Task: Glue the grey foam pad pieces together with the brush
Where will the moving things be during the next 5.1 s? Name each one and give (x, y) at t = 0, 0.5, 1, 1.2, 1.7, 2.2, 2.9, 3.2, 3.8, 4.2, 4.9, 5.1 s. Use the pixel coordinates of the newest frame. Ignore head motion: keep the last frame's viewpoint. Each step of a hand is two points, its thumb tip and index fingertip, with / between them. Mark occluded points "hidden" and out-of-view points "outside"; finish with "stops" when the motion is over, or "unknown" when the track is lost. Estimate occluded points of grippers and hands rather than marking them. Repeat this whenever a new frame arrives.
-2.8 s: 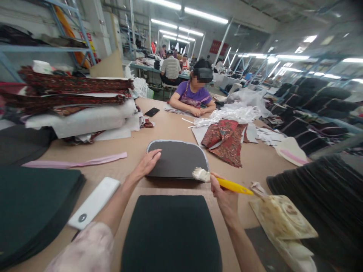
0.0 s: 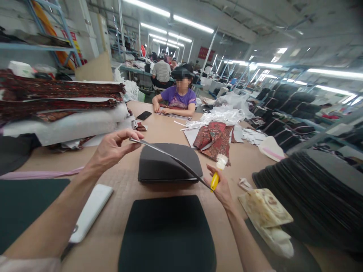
yellow-handled glue brush: (217, 175) (237, 219) (234, 234) (233, 239) (226, 243) (222, 239) (221, 240) (222, 238) (220, 238) (219, 239) (176, 237) (201, 238)
grey foam pad: (173, 158) (179, 198) (179, 227) (178, 235) (174, 238) (173, 241) (175, 245) (174, 241) (173, 239) (174, 242) (171, 245) (171, 245)
left hand: (141, 144)/(138, 142) (138, 192)/(137, 177) (141, 262)/(125, 214) (137, 263)/(123, 219) (134, 262)/(121, 221) (134, 262)/(122, 221) (128, 270)/(147, 230) (128, 269)/(150, 238) (130, 266)/(150, 240) (127, 270)/(147, 243) (138, 262)/(147, 242) (137, 262)/(146, 242)
right hand: (205, 179)/(208, 168) (219, 221)/(220, 207) unknown

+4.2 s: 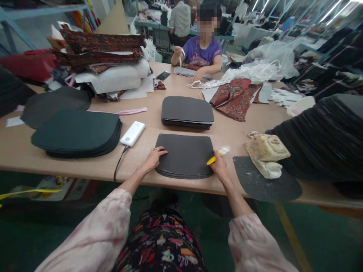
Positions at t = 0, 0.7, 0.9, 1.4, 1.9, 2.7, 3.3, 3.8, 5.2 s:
yellow-handled glue brush: (216, 157) (186, 151) (203, 154) (211, 155) (204, 152) (202, 150) (203, 152) (139, 125) (228, 130)
dark green pad piece: (77, 129) (77, 129) (77, 129) (77, 129) (77, 129) (77, 129) (75, 131) (83, 131) (184, 159)
left hand: (156, 160)/(167, 152) (162, 158)/(167, 151) (161, 158)/(166, 152) (163, 159)/(166, 155) (166, 159)/(169, 155) (172, 150)/(168, 136) (93, 137)/(96, 138) (114, 132)/(116, 131) (170, 144)/(176, 136)
right hand: (211, 163)/(213, 151) (181, 154)/(180, 149) (196, 155)/(196, 150) (204, 154)/(204, 151) (196, 152)/(199, 148) (194, 151)/(198, 148) (194, 152)/(198, 150) (129, 123)/(135, 126) (223, 126)/(219, 125)

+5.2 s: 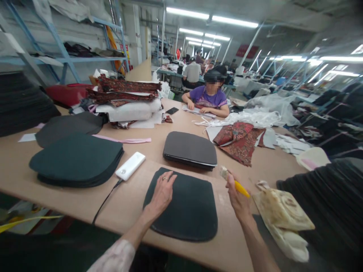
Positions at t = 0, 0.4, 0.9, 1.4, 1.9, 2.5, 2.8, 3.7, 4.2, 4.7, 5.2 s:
yellow-handled glue brush: (234, 183) (190, 139) (172, 139) (173, 132) (184, 123) (195, 124) (214, 129) outside (325, 246) (343, 263) outside
dark green pad piece: (183, 204) (182, 189) stops
left hand: (169, 186)/(177, 177) (185, 161)/(189, 155) (183, 162)/(189, 156) (183, 160)/(188, 155) (182, 161)/(188, 156) (181, 161)/(188, 156) (179, 160)/(188, 155) (189, 154)/(189, 152) stops
right hand: (228, 177)/(225, 174) (184, 139)/(183, 139) (168, 139)/(167, 140) (170, 132)/(169, 133) (179, 122)/(179, 123) (193, 125)/(192, 126) (210, 129)/(209, 130) outside/(353, 270) (324, 243)/(316, 242) (337, 258)/(328, 250) outside/(348, 267)

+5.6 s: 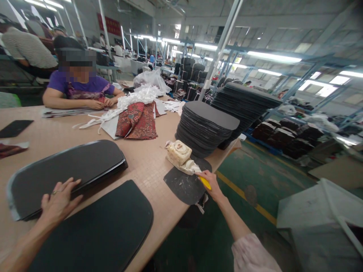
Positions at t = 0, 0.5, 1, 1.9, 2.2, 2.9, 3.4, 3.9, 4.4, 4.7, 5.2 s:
yellow-handled glue brush: (202, 179) (204, 178) (214, 174) (212, 177) (208, 177) (50, 160) (2, 196) (1, 175) (12, 155) (41, 145) (48, 141)
left hand: (78, 189)/(79, 181) (78, 190)/(79, 182) (79, 190)/(79, 182) (78, 191)/(78, 182) (77, 191)/(79, 183) (72, 211)/(78, 190) (74, 210)/(76, 190) (70, 203)/(77, 189) (72, 211)/(78, 188) (73, 210)/(80, 188) (74, 209)/(81, 187)
right hand: (199, 178)/(196, 173) (200, 178)/(197, 176) (208, 171)/(207, 169) (214, 170)/(211, 177) (212, 169)/(209, 177) (29, 165)/(39, 165) outside outside (0, 162)/(7, 162) (33, 152)/(38, 151) (43, 148)/(45, 147)

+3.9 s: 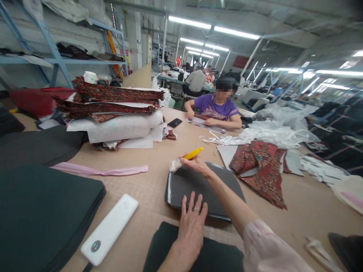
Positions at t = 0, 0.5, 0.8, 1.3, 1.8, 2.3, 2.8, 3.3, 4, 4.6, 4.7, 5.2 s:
yellow-handled glue brush: (186, 158) (193, 146) (205, 146) (211, 147) (252, 161) (262, 175) (306, 236) (235, 223) (290, 232) (237, 213) (274, 224) (281, 224)
left hand: (204, 220)/(208, 206) (199, 225)/(207, 204) (198, 224)/(207, 203) (194, 219)/(206, 202) (193, 217)/(206, 201) (194, 215)/(206, 201) (197, 216)/(208, 203) (171, 190)/(180, 173) (171, 192)/(181, 175) (174, 199)/(181, 177) (177, 203)/(184, 178) (179, 202)/(186, 179)
right hand: (182, 158)/(181, 158) (189, 149)/(187, 148) (201, 150)/(199, 149) (208, 151)/(205, 149) (246, 161)/(243, 160) (257, 175)/(254, 173) (292, 226)/(284, 222) (229, 215)/(225, 214) (276, 224)/(274, 227) (230, 209)/(228, 212) (260, 216)/(258, 220) (275, 219)/(273, 225)

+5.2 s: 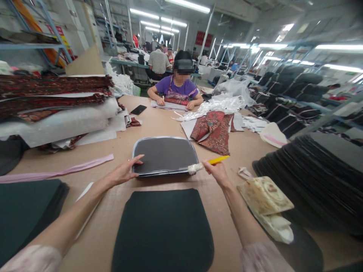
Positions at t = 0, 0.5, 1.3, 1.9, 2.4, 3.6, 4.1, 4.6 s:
yellow-handled glue brush: (208, 163) (200, 163) (207, 166) (233, 184) (237, 173) (232, 244) (225, 240) (220, 239)
grey foam pad: (165, 156) (165, 156) (165, 156) (166, 151) hidden (170, 227) (168, 227) (168, 221)
left hand: (138, 174)/(143, 156) (138, 174)/(146, 158) (131, 172)/(146, 161) (142, 153)/(142, 152) unknown
right hand: (204, 161)/(205, 166) (197, 161)/(199, 166) (200, 164)/(201, 167) (224, 177)/(222, 174) (221, 175)/(227, 159) (214, 248)/(222, 221) (209, 245)/(216, 221) (207, 245)/(214, 220)

